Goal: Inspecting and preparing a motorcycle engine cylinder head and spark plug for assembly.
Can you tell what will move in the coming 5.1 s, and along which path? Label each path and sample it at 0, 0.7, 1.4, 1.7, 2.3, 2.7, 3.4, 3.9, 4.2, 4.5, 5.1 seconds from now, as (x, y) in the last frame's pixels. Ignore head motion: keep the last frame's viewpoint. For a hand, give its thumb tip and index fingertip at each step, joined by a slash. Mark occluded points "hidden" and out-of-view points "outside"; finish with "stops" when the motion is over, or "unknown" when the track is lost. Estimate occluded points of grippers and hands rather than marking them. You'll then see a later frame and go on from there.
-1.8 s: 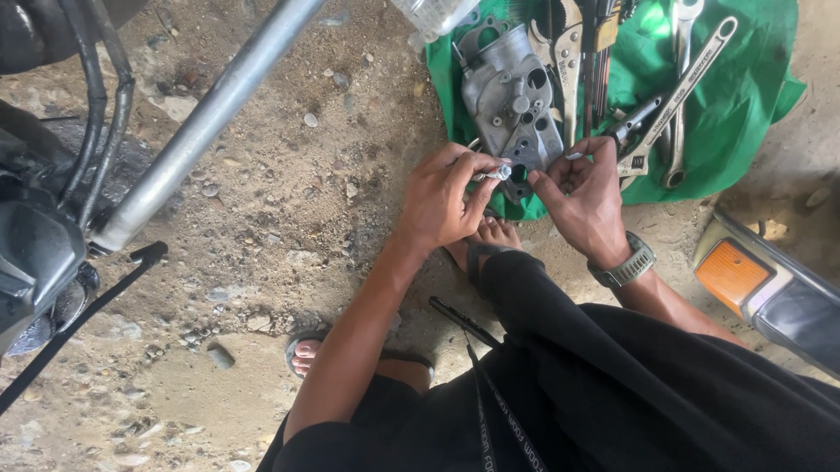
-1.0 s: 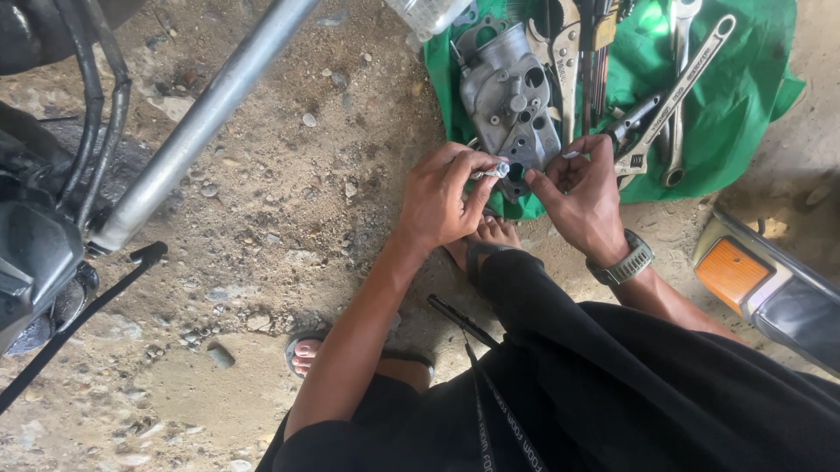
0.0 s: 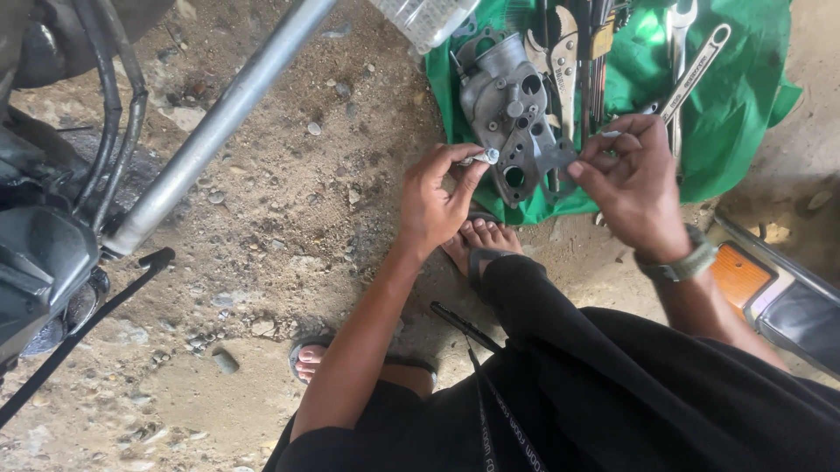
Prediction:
small crumpled sealant tube: (483, 157) (500, 170) (500, 173) (500, 173) (504, 166) (505, 167) (499, 168) (509, 165) stops
dark grey gasket with holes: (546, 157) (538, 234) (539, 237) (541, 237) (535, 225) (528, 219) (524, 210) (532, 212) stops
left hand: (485, 164)/(482, 152) (498, 173)/(497, 167) (497, 172)/(495, 169) (499, 171)/(495, 169) (493, 168)/(508, 154) (495, 174)/(503, 159) (488, 177)/(497, 152) (511, 175)/(507, 157) (522, 181)/(513, 156) (517, 181)/(512, 168) (511, 187)/(513, 141)
right hand: (577, 167)/(606, 128) (558, 221)/(521, 158) (559, 224)/(519, 166) (557, 223)/(518, 168) (553, 214)/(517, 157) (551, 210)/(518, 153) (547, 204)/(514, 159) (562, 207)/(529, 164) (565, 207)/(532, 158) (565, 209)/(534, 156) (560, 194)/(524, 147)

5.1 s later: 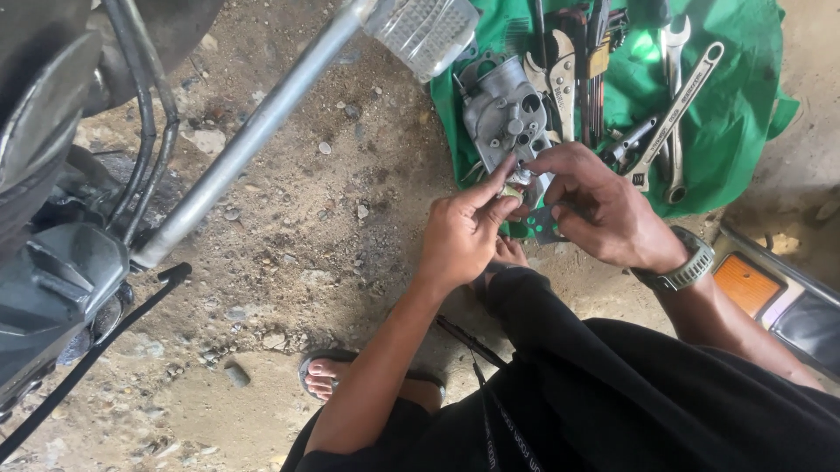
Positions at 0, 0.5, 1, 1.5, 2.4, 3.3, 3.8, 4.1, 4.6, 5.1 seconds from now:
small crumpled sealant tube: (514, 185) (512, 185) (523, 196) (522, 208) (509, 205) (456, 166) (459, 165) stops
dark grey gasket with holes: (538, 226) (532, 225) (544, 236) (549, 241) (566, 244) hidden hidden hidden hidden hidden
left hand: (513, 203)/(515, 159) (520, 199)/(512, 179) (518, 214)/(527, 205) (518, 217)/(520, 216) (496, 198)/(500, 204) (459, 175)/(458, 164) (460, 177)/(459, 166) stops
right hand: (562, 208)/(526, 164) (557, 212)/(524, 170) (564, 225)/(534, 184) (566, 223)/(530, 193) (579, 228)/(547, 200) (579, 187)/(519, 168) (589, 197)/(523, 177) (594, 204)/(532, 187) (587, 218)/(528, 202) (574, 219)/(516, 206)

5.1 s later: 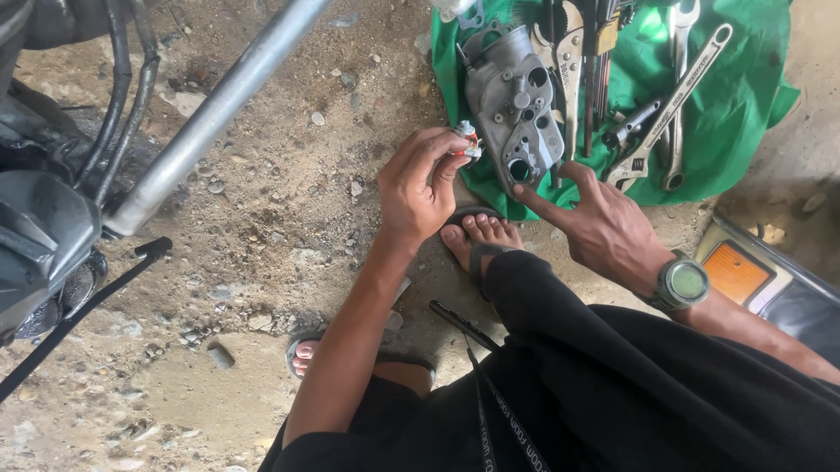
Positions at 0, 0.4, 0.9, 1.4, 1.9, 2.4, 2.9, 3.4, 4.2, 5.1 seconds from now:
small crumpled sealant tube: (470, 140) (471, 144) (511, 191) (515, 187) (521, 192) (527, 199) (530, 201) (465, 152) stops
left hand: (470, 153)/(469, 142) (473, 160)/(473, 146) (497, 201)/(507, 194) (506, 200)/(509, 193) (512, 207)/(510, 198) (506, 206)/(513, 206) (512, 208)/(517, 209) (467, 161)/(461, 159) stops
right hand: (578, 201)/(519, 185) (574, 188)/(514, 166) (582, 229)/(530, 168) (578, 225)/(524, 173) (580, 219)/(529, 178) (581, 213)/(534, 184) (583, 210)/(537, 189) (579, 177)/(530, 153) (573, 176)/(512, 153) (591, 177)/(528, 152)

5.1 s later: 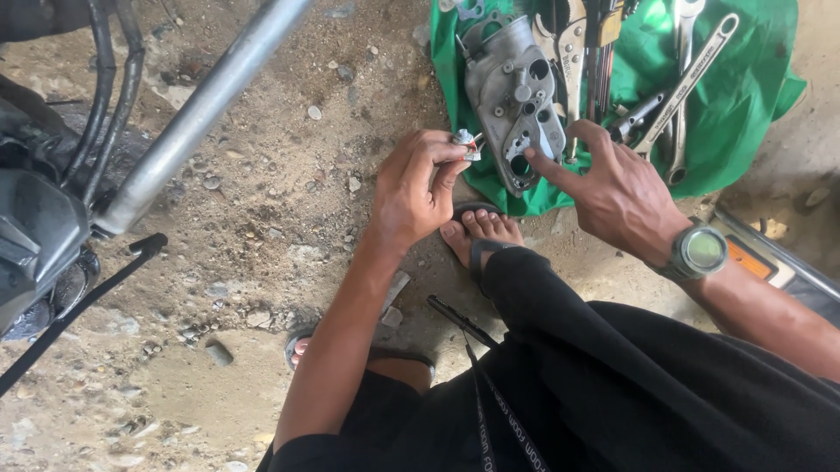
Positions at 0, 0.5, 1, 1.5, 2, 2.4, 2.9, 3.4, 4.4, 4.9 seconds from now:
small crumpled sealant tube: (466, 144) (469, 146) (471, 147) (492, 167) (491, 167) (506, 174) (506, 176) (452, 141) stops
left hand: (466, 158)/(460, 152) (467, 160)/(461, 154) (470, 163)/(464, 157) (489, 191)/(476, 179) (495, 183)/(495, 159) (506, 191)/(505, 176) (503, 189)/(503, 176) (451, 152)/(448, 140) stops
right hand: (593, 173)/(530, 147) (589, 194)/(530, 178) (571, 177)/(510, 160) (578, 202)/(532, 145) (577, 213)/(545, 129) (576, 215)/(532, 152) (578, 214)/(524, 169) (572, 178)/(510, 154) (577, 190)/(508, 173) (582, 162)/(507, 136)

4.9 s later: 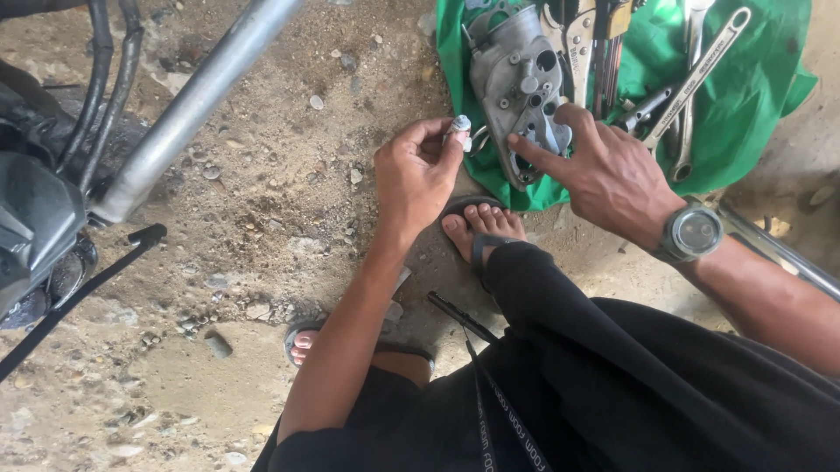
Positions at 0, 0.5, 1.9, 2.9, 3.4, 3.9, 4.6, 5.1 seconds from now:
small crumpled sealant tube: (461, 131) (461, 134) (469, 132) (457, 139) (468, 150) (470, 151) stops
left hand: (461, 141)/(458, 129) (463, 144)/(460, 129) (468, 140)/(467, 125) (479, 145)/(476, 138) (518, 162)/(475, 142) (519, 166)/(477, 145) (519, 171)/(477, 145) (520, 173)/(480, 146)
right hand: (588, 157)/(513, 130) (609, 174)/(545, 149) (561, 159)/(611, 78) (556, 150)/(600, 103) (551, 147)/(597, 104) (550, 148)/(596, 106) stops

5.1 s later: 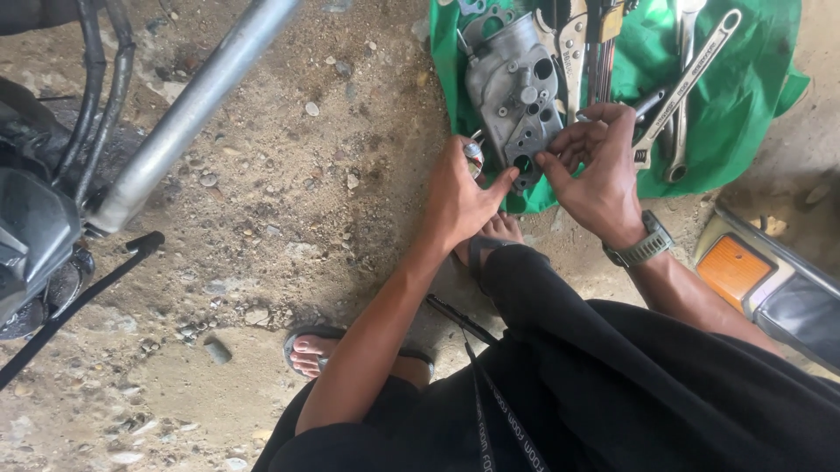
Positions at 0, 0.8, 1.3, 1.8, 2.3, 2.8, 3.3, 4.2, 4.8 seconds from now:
small crumpled sealant tube: (472, 155) (476, 142) (476, 141) (474, 137) (472, 139) (467, 138) stops
left hand: (518, 175)/(478, 148) (525, 149)/(483, 136) (526, 151)/(486, 144) (527, 150)/(487, 141) (527, 147)/(487, 137) (513, 146)/(487, 136) (511, 148)/(484, 132) (512, 150)/(482, 133) (513, 144)/(479, 143)
right hand: (546, 155)/(588, 109) (546, 156)/(587, 113) (547, 156)/(589, 114) (543, 161)/(599, 112) (540, 154)/(594, 111) (534, 137)/(591, 93) (533, 136)/(589, 91) (535, 138)/(588, 95) (524, 170)/(582, 99)

